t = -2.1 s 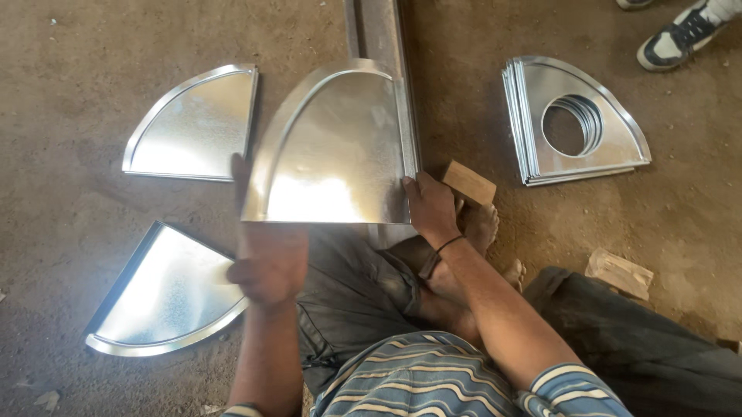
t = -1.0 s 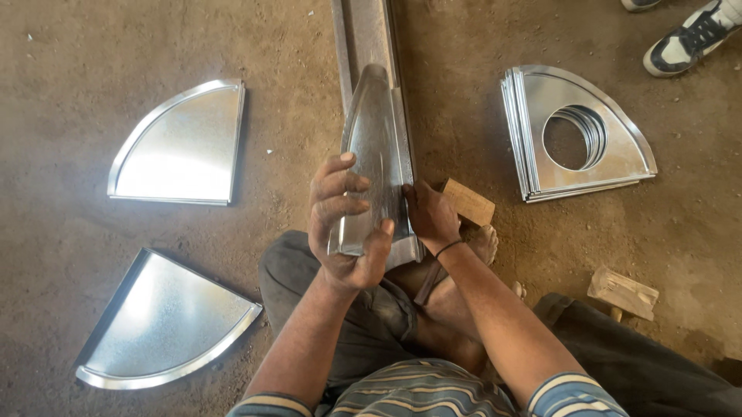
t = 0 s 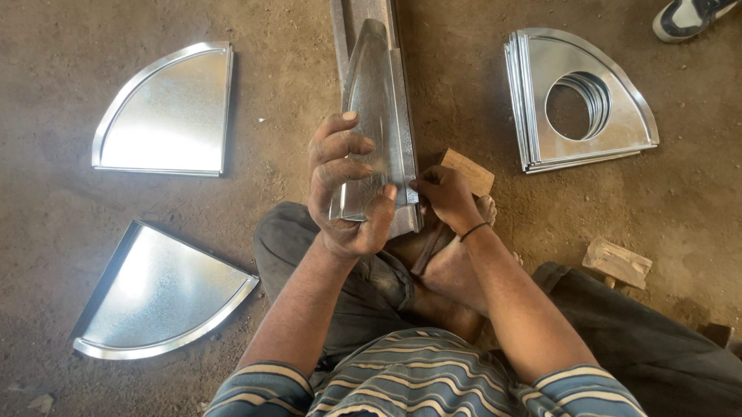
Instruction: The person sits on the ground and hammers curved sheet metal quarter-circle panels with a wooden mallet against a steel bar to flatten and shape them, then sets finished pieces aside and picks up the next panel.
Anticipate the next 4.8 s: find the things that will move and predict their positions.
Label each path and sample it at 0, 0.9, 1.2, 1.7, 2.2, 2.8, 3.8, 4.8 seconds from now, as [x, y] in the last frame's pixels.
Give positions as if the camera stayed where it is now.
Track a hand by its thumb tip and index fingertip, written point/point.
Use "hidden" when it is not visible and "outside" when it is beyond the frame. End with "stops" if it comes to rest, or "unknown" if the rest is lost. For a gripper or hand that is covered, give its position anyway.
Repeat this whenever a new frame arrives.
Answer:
quarter-circle sheet metal panel: [376, 130] [386, 129] [390, 134] [393, 131] [394, 129] [391, 128] [393, 144] [377, 182]
wooden mallet: [466, 176] [472, 192] [679, 258] [688, 229] [480, 178] [468, 178] [517, 126] [450, 140]
left hand: [385, 187]/[365, 173] [392, 189]/[373, 175] [393, 191]/[375, 177] [389, 191]/[370, 173] [386, 186]/[363, 171] [386, 184]/[362, 161] [402, 202]/[380, 182] [357, 67]/[356, 104]
right hand: [416, 180]/[421, 189] [469, 269]/[463, 276] [519, 299]/[502, 287] [557, 271]/[524, 274] [498, 241]/[481, 263] [484, 242]/[470, 267] [450, 180]/[461, 188] [424, 205]/[432, 206]

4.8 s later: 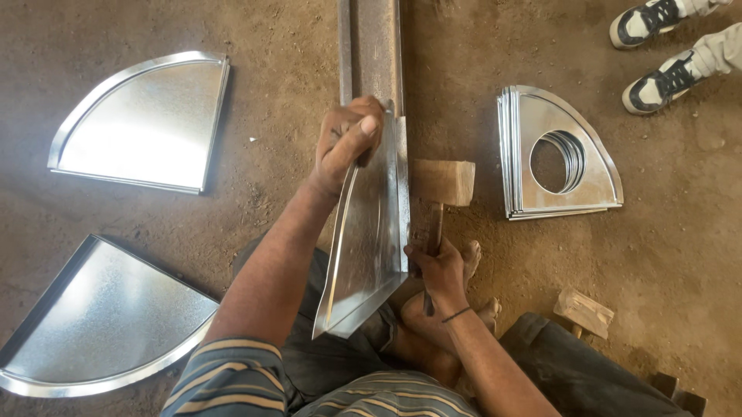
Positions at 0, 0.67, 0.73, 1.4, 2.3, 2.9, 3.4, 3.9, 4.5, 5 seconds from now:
quarter-circle sheet metal panel: [369, 226] [362, 231] [362, 232] [367, 232] [368, 239] [367, 237] [369, 236] [367, 238] [352, 207] [340, 223]
wooden mallet: [441, 188] [442, 192] [442, 193] [439, 127] [479, 141] [456, 133] [518, 148] [440, 158] [449, 163] [457, 197]
left hand: [369, 122]/[359, 152] [367, 123]/[360, 149] [368, 122]/[359, 148] [382, 120]/[378, 138] [376, 123]/[358, 154] [379, 123]/[362, 154] [381, 116]/[368, 147] [392, 266]/[386, 204] [280, 184]/[326, 172] [339, 266]/[286, 237]
right hand: [409, 247]/[416, 249] [412, 255]/[419, 257] [410, 253]/[418, 258] [454, 200]/[452, 219] [480, 207]/[466, 221] [504, 202]/[479, 215] [475, 208]/[457, 226] [400, 231]/[408, 233] [413, 239]/[417, 243] [413, 239]/[412, 248]

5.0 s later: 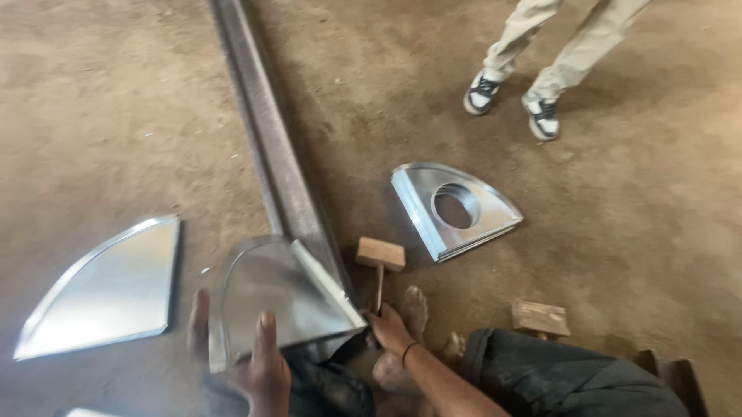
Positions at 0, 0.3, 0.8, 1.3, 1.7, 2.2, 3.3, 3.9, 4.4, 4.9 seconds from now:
quarter-circle sheet metal panel: [278, 301] [283, 294] [303, 297] [317, 303] [318, 299] [281, 269] [274, 262] [286, 263] [286, 253] [291, 245]
wooden mallet: [380, 257] [386, 261] [455, 283] [438, 317] [426, 302] [420, 298] [413, 294] [411, 250] [465, 249] [415, 254]
left hand: [262, 315]/[215, 303] [255, 292]/[214, 287] [285, 266]/[235, 249] [308, 254]/[245, 232] [291, 252]/[259, 228] [269, 294]/[236, 277] [276, 300]/[248, 295] [277, 302]/[248, 294] [278, 303]/[247, 293] [264, 265]/[259, 250]
right hand: [360, 305]/[363, 314] [374, 303]/[374, 309] [420, 314]/[424, 324] [424, 358]/[429, 357] [407, 351]/[417, 348] [389, 316]/[398, 319] [372, 310]/[384, 312] [406, 318]/[410, 313] [415, 253]/[404, 262] [417, 246]/[416, 260]

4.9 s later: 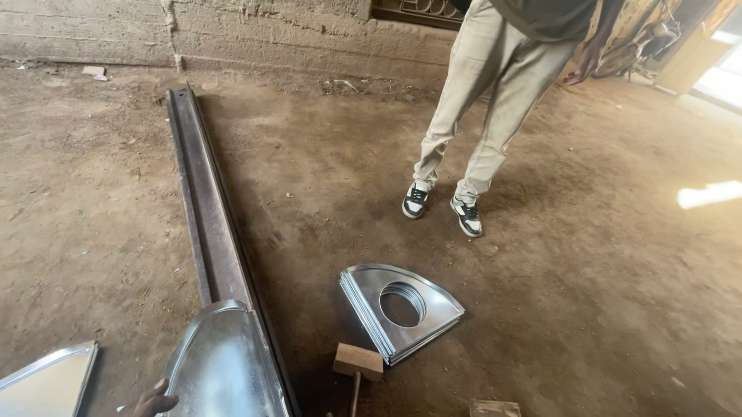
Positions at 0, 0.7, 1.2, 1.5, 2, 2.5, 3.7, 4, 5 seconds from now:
quarter-circle sheet metal panel: [226, 368] [210, 377] [209, 374] [211, 376] [224, 376] [223, 377] [230, 376] [232, 384] [221, 350]
wooden mallet: [358, 364] [341, 340] [420, 318] [313, 291] [396, 295] [412, 298] [335, 404] [325, 406] hidden
left hand: [193, 397]/[190, 379] outside/[171, 407] outside outside outside outside outside outside [191, 385]/[176, 373]
right hand: [360, 355]/[360, 370] outside [372, 365]/[357, 365] [333, 371]/[328, 393] [372, 396]/[358, 415] [404, 393]/[386, 400] outside outside unknown

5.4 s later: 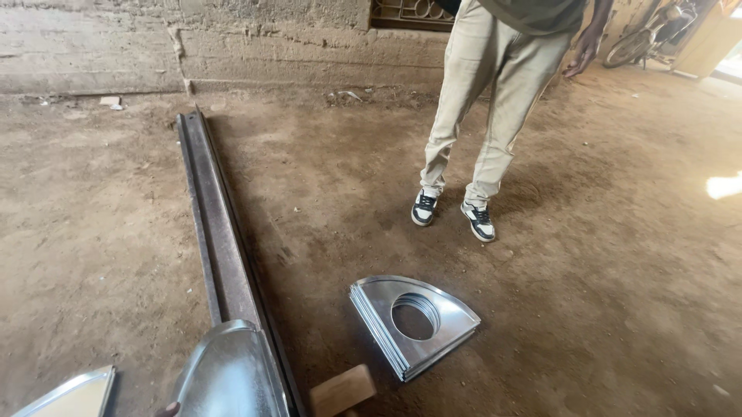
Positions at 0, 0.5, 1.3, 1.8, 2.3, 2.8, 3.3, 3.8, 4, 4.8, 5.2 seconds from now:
quarter-circle sheet metal panel: [232, 376] [231, 396] [220, 408] [216, 410] [209, 416] outside [211, 410] [208, 412] [210, 412] [212, 416] outside
wooden mallet: hidden hidden [338, 370] [403, 319] [396, 346] [389, 331] [323, 361] [382, 319] [353, 315] [355, 341] [407, 366]
left hand: [209, 411]/[184, 401] outside outside outside outside outside outside outside outside outside outside

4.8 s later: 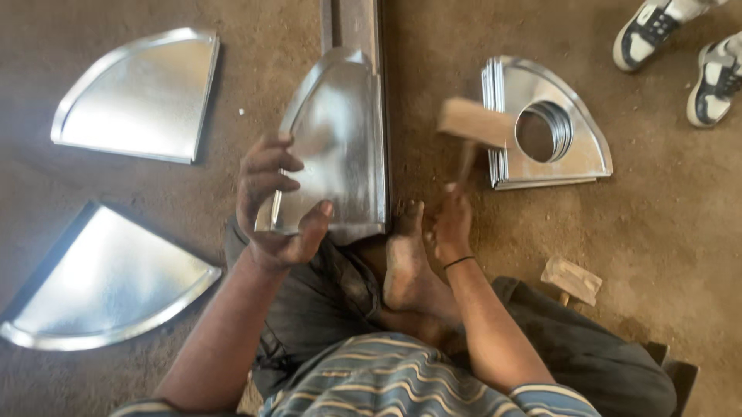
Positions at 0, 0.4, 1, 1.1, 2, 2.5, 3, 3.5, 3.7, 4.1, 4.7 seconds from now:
quarter-circle sheet metal panel: [333, 151] [336, 156] [340, 162] [339, 155] [317, 195] [333, 214] [361, 198] [308, 223] [330, 216] [346, 214] [350, 213]
wooden mallet: [475, 126] [522, 181] [473, 202] [424, 202] [445, 195] stops
left hand: [320, 204]/[289, 184] [329, 199]/[300, 181] [336, 200]/[309, 180] [333, 203]/[307, 182] [184, 280]/[241, 250] [315, 298]/[339, 295] [247, 229]/[283, 202] [310, 135]/[342, 133] [322, 132]/[349, 142] [333, 116]/[353, 151] [324, 104]/[352, 147]
right hand: [441, 193]/[433, 200] [455, 235]/[448, 242] [434, 262]/[433, 274] [410, 269]/[419, 268] [401, 285]/[394, 292] [352, 259]/[347, 245] [419, 265]/[415, 240] [384, 262]/[375, 250] [376, 258]/[371, 262] [382, 253]/[377, 260] [382, 258]/[384, 267]

